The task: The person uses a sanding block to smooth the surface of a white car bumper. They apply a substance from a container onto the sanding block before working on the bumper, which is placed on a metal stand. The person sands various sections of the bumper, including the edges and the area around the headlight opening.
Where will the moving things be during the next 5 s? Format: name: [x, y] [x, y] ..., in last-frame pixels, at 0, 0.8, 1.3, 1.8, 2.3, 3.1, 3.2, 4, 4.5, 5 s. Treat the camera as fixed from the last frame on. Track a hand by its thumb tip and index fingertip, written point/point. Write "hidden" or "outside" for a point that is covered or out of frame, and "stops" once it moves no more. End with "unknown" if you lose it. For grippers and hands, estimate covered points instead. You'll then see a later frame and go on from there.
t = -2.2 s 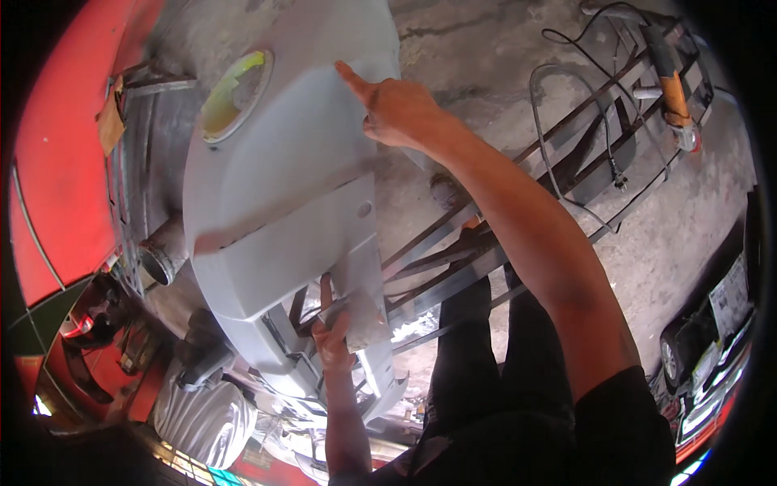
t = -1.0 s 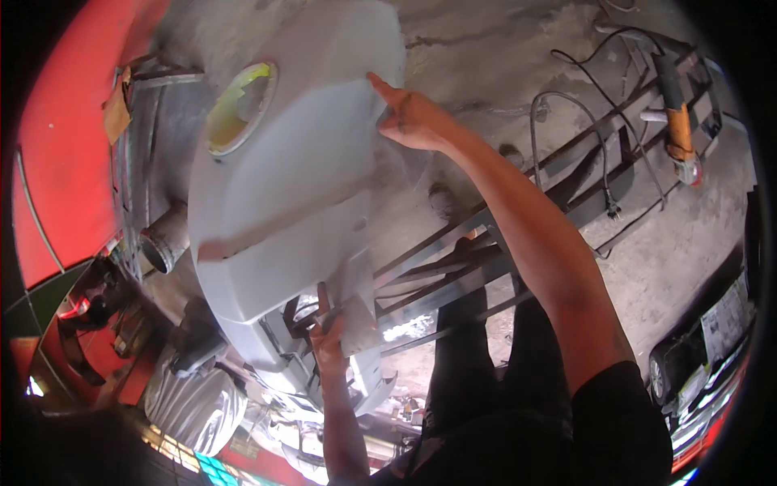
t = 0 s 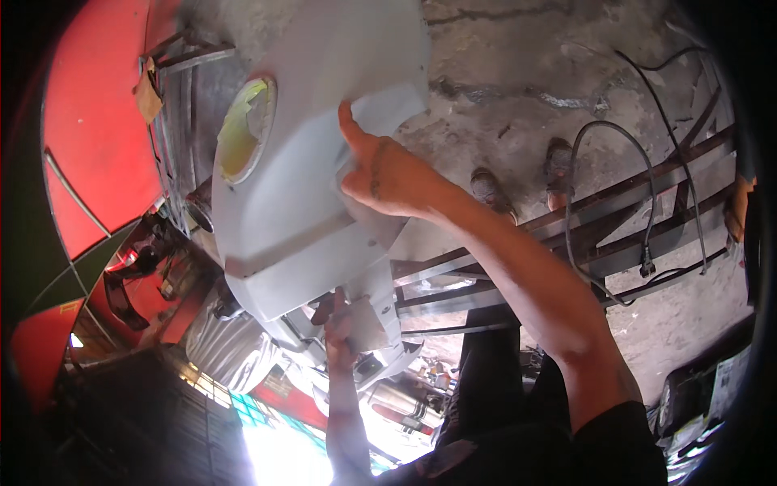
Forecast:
metal putty scraper with dark handle: [361, 326] [365, 330] [364, 281] [369, 292] [365, 320] [367, 308] stops
filler-stained metal putty spreader: [374, 213] [426, 173] [452, 260] [448, 266] [430, 250] [366, 135] [365, 133] [359, 125] [356, 128] [368, 130]
left hand: [349, 320]/[341, 287] [352, 324]/[341, 297] [341, 274]/[339, 258] [360, 280]/[357, 265] [350, 314]/[337, 297] [355, 303]/[349, 289] stops
right hand: [356, 181]/[354, 107] [438, 166]/[427, 115] [457, 303]/[436, 293] [450, 310]/[425, 297] [454, 230]/[423, 210] [361, 176]/[336, 137] [362, 175]/[337, 137] [359, 170]/[333, 133] [358, 173]/[331, 136] [366, 175]/[342, 137]

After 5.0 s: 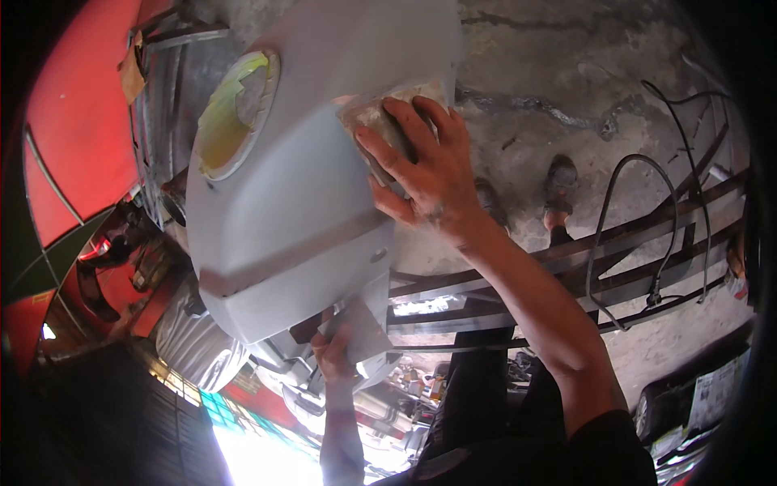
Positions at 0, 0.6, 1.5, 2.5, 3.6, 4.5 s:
filler-stained metal putty spreader: [390, 128] [402, 124] [410, 120] [426, 117] [422, 124] [397, 114]
right hand: [380, 182]/[359, 132] [393, 172]/[378, 118] [398, 168]/[386, 114] [413, 162]/[407, 111] [405, 167]/[399, 119] [376, 172]/[363, 136]

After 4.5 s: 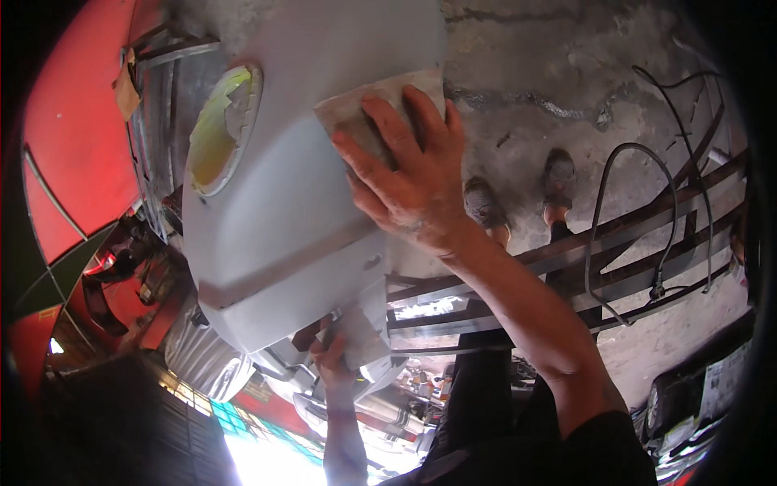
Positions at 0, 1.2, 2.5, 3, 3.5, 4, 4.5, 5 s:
metal putty scraper with dark handle: [358, 338] [358, 339] [360, 339] [359, 338] [359, 339] [358, 340] [360, 347] [401, 398]
filler-stained metal putty spreader: [379, 119] [410, 124] [363, 146] [416, 116] [360, 163] [345, 148] [441, 197] [470, 399]
left hand: [340, 336]/[337, 311] [340, 336]/[327, 311] [340, 334]/[330, 310] [341, 337]/[330, 308] [340, 334]/[328, 309] [342, 335]/[332, 310] [343, 344]/[335, 317] [372, 392]/[394, 366]
right hand: [362, 178]/[344, 144] [385, 161]/[389, 116] [344, 206]/[336, 153] [390, 152]/[406, 109] [351, 217]/[345, 165] [328, 205]/[329, 151] [447, 226]/[424, 169] [496, 412]/[445, 426]

